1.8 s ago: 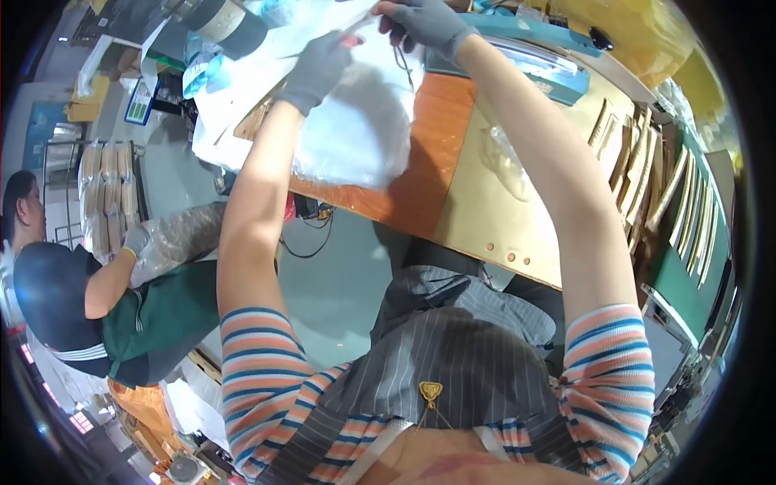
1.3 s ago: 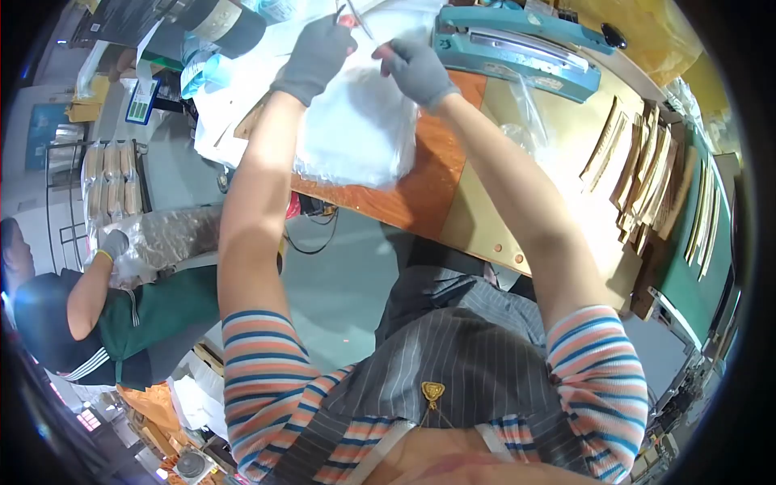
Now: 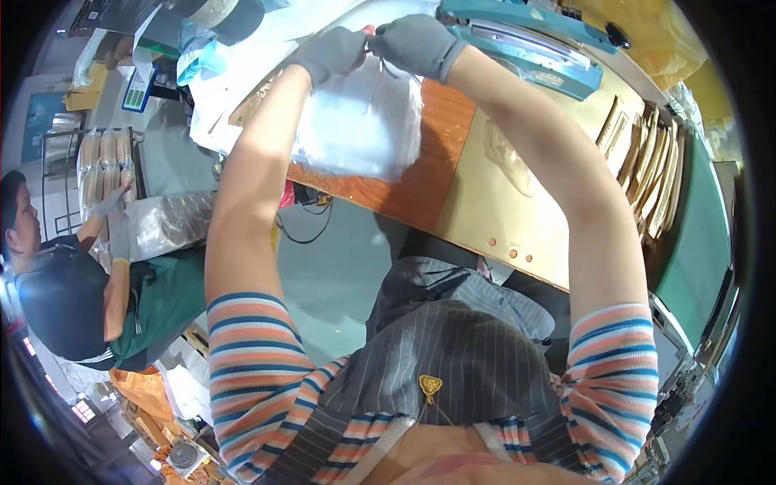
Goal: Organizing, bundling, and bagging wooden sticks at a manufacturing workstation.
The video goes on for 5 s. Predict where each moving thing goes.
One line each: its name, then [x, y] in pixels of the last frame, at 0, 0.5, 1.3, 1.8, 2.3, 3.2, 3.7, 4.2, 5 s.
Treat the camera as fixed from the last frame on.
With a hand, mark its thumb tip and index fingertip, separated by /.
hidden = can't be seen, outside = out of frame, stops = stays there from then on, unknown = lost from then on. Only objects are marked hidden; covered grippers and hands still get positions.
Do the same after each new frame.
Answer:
dark tie cord: [378, 58] [385, 42] [406, 73] [413, 72] [440, 26] [448, 58] [429, 65] [387, 67] [403, 80]
stack of clear plastic bags: [360, 107] [360, 107] [360, 107] [360, 107] [407, 98] [399, 101] [391, 94] stops
bundle of paper-wrapped sticks: [640, 164] [640, 164] [640, 164] [640, 164] [640, 164] [640, 164] [640, 164] [640, 164] [610, 176]
left hand: [367, 48]/[355, 62] [363, 30]/[359, 37] [374, 36]/[364, 43] [393, 43]/[380, 46] [418, 34]/[413, 29] [410, 67]/[412, 57] [404, 55]/[404, 55] [345, 49]/[340, 49] [618, 130]/[606, 144]
right hand: [379, 51]/[376, 45] [396, 50]/[402, 45] [422, 82]/[430, 85] [428, 84]/[431, 87] [416, 46]/[407, 57] [422, 67]/[422, 60] [421, 63]/[420, 71] [407, 84]/[407, 84] [619, 149]/[604, 145]

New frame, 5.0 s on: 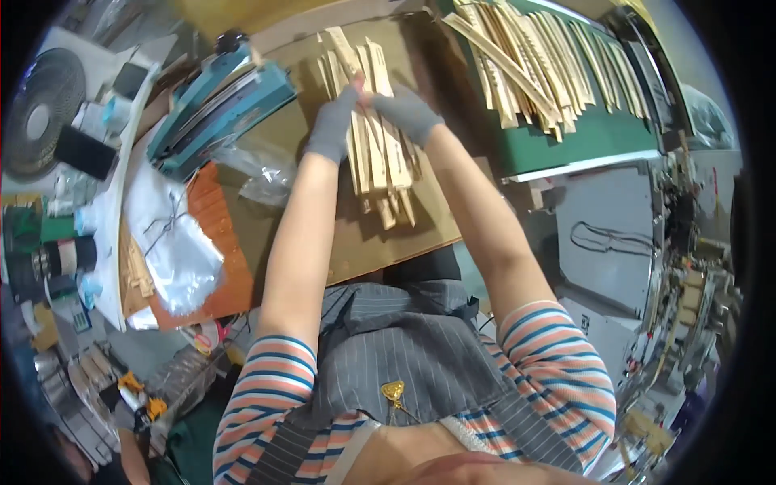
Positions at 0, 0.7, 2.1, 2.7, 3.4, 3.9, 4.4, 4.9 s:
small clear plastic bag: [258, 170] [258, 170] [354, 272] [308, 161] [281, 204] [284, 157] [271, 165] [273, 199]
bundle of paper-wrapped sticks: [373, 127] [363, 233] [370, 308] [301, 223] [272, 226] [280, 164] [269, 169] [273, 204]
left hand: [354, 81]/[367, 98] [383, 265]/[375, 199] [351, 300]/[337, 310] [218, 160]/[232, 135] [287, 197]/[281, 175] [255, 134]/[255, 134] [246, 141]/[245, 133] [246, 161]/[213, 153]
right hand: [360, 98]/[366, 101] [349, 253]/[375, 131] [391, 239]/[398, 230] [407, 84]/[405, 75] [241, 117]/[268, 94] [253, 42]/[270, 38] [256, 48]/[274, 45] [586, 70]/[592, 59]

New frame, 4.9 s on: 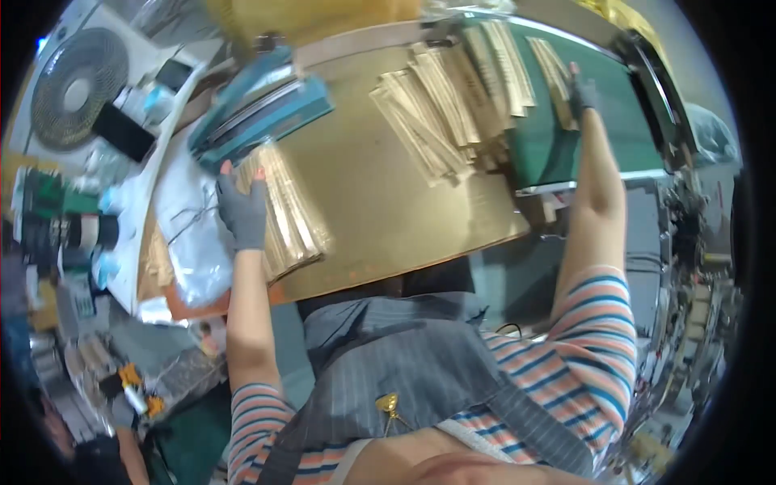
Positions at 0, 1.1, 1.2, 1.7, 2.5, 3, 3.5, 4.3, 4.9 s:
small clear plastic bag: [285, 209] [259, 215] stops
bundle of paper-wrapped sticks: [286, 212] [260, 218] stops
bundle of paper-wrapped sticks: [436, 112] [360, 155] [362, 160] [360, 312] [382, 302] [396, 306] [387, 308] [388, 167] [313, 234]
small clear plastic bag: hidden hidden hidden hidden [243, 282] [335, 218] [364, 225] [387, 159] [316, 221]
left hand: [260, 172]/[228, 164] [379, 202]/[341, 133] [379, 209]/[341, 137] [332, 288]/[328, 254] [226, 259]/[247, 260] [312, 232]/[320, 236] [337, 285]/[332, 298] [311, 150]/[311, 143] [273, 169]/[269, 122]
right hand: [571, 79]/[576, 68] [377, 201]/[367, 101] [375, 214]/[365, 105] [318, 268]/[302, 266] [345, 239]/[321, 232] [371, 231]/[339, 214] [386, 255]/[353, 259] [442, 100]/[439, 101] [338, 167]/[358, 144]

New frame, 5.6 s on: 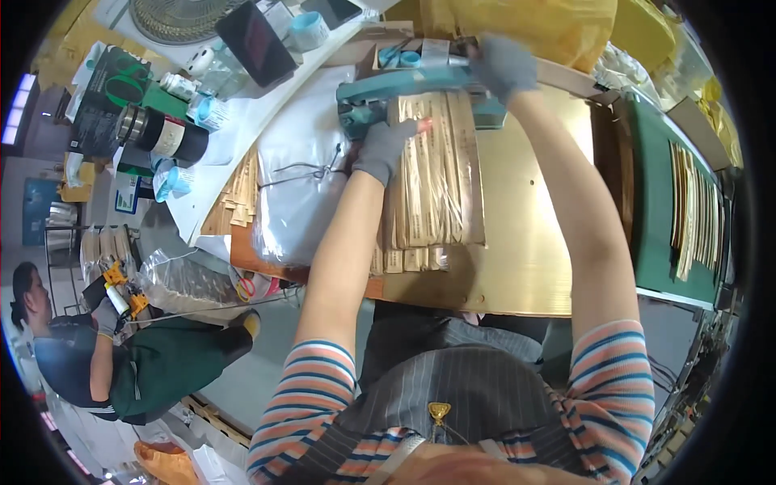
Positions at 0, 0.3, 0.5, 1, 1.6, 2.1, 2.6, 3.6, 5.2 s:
small clear plastic bag: [410, 258] [410, 258] [410, 258] [410, 258] [410, 258] [410, 258] [410, 258] [410, 258] [333, 412]
bundle of paper-wrapped sticks: [410, 259] [410, 259] [410, 259] [410, 259] [410, 259] [410, 259] [410, 259] [410, 259] [333, 412]
bundle of paper-wrapped sticks: [436, 170] [430, 174] [428, 171] [390, 194] [390, 194] [390, 194] [390, 194] [390, 194] [331, 398]
small clear plastic bag: [436, 166] [430, 170] [428, 168] [389, 189] [389, 189] [389, 189] [389, 189] [389, 189] [331, 398]
large plastic bag with green print: [209, 244] [209, 244] [209, 244] [209, 244] [223, 236] [172, 279] [248, 466] [267, 422] [328, 402]
left hand: [420, 125]/[414, 121] [420, 128]/[415, 122] [417, 126]/[415, 119] [233, 261]/[236, 258] [226, 255]/[222, 255] [180, 355]/[185, 350] outside [209, 474]/[193, 469] [386, 453]/[391, 445]
right hand: [468, 39]/[476, 43] [474, 56]/[484, 62] [464, 54]/[476, 56] [489, 269]/[498, 237] [476, 292]/[498, 257] [388, 347]/[407, 293] [276, 484]/[257, 476] [339, 387]/[326, 381] [350, 405]/[339, 398]

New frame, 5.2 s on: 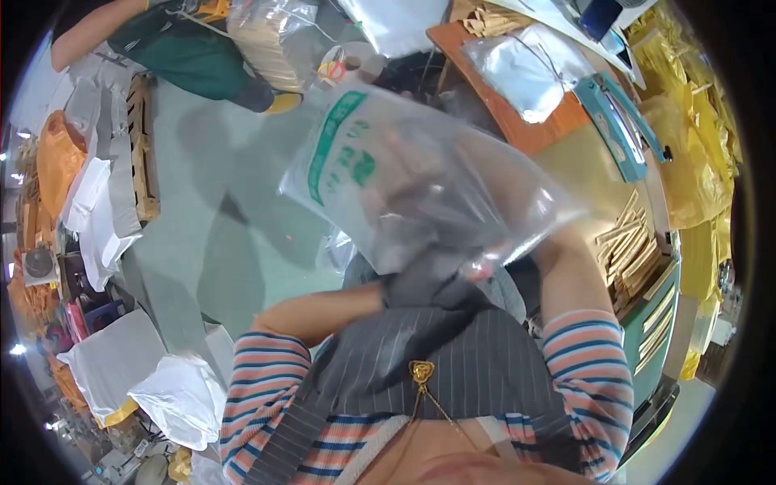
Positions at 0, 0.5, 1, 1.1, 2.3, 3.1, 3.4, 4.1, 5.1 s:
small clear plastic bag: [406, 194] [404, 152] [444, 145] [444, 145] hidden hidden hidden hidden hidden
bundle of paper-wrapped sticks: [406, 194] [404, 152] [444, 145] [444, 145] hidden hidden hidden hidden hidden
bundle of paper-wrapped sticks: [418, 182] [408, 149] [448, 146] [448, 146] hidden hidden hidden hidden hidden
small clear plastic bag: [418, 182] [408, 149] [448, 146] [448, 146] hidden hidden hidden hidden hidden
large plastic bag with green print: [412, 182] [374, 147] [394, 143] [389, 137] [383, 98] stops
bundle of paper-wrapped sticks: [627, 249] [627, 249] [627, 249] [627, 249] [652, 210] [570, 249] [563, 236] [558, 273] [647, 233]
small clear plastic bag: hidden hidden hidden hidden hidden hidden [519, 75] [635, 240] [655, 230]
left hand: [478, 268]/[481, 266] [345, 110]/[347, 93] [349, 80]/[341, 67] [347, 73]/[336, 56] [640, 226]/[646, 205] [568, 180]/[562, 179] [520, 83]/[513, 75] [617, 247]/[614, 235] [662, 166]/[656, 162]
right hand: [442, 202]/[418, 191] [415, 168]/[418, 145] [469, 171]/[476, 138] [490, 165]/[507, 130] [654, 227]/[659, 218] [604, 205]/[592, 202] [602, 199]/[593, 195] [619, 243]/[621, 231] [667, 247]/[668, 244]

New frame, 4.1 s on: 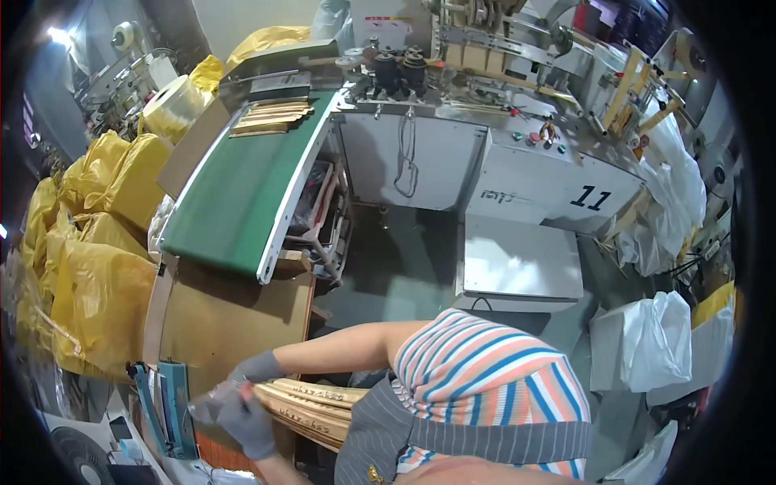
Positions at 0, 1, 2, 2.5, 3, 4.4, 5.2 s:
teal heat sealer with lever: [164, 407] [164, 407] [163, 418] [163, 415] [164, 425] stops
bundle of paper-wrapped sticks: [309, 410] [199, 396] [213, 421] [201, 420] [211, 426] [208, 474] [208, 474]
small clear plastic bag: [218, 400] [193, 395] [208, 419] [198, 419] [209, 425] [207, 472] [207, 472]
small clear plastic bag: hidden hidden hidden hidden hidden [256, 446] [228, 409]
bundle of paper-wrapped sticks: [272, 116] [272, 116] [272, 116] [272, 116] [272, 116] [272, 116] [220, 318]
left hand: [236, 393]/[235, 398] [164, 430]/[167, 427] [197, 416]/[199, 413] [197, 419]/[201, 417] [218, 439]/[222, 445] [234, 484]/[218, 474] [228, 369]/[218, 371]
right hand: [233, 394]/[224, 396] [177, 360]/[172, 354] [124, 381]/[128, 371] [146, 369]/[148, 359] [217, 388]/[204, 376] [278, 402]/[255, 392] [205, 296]/[208, 295]

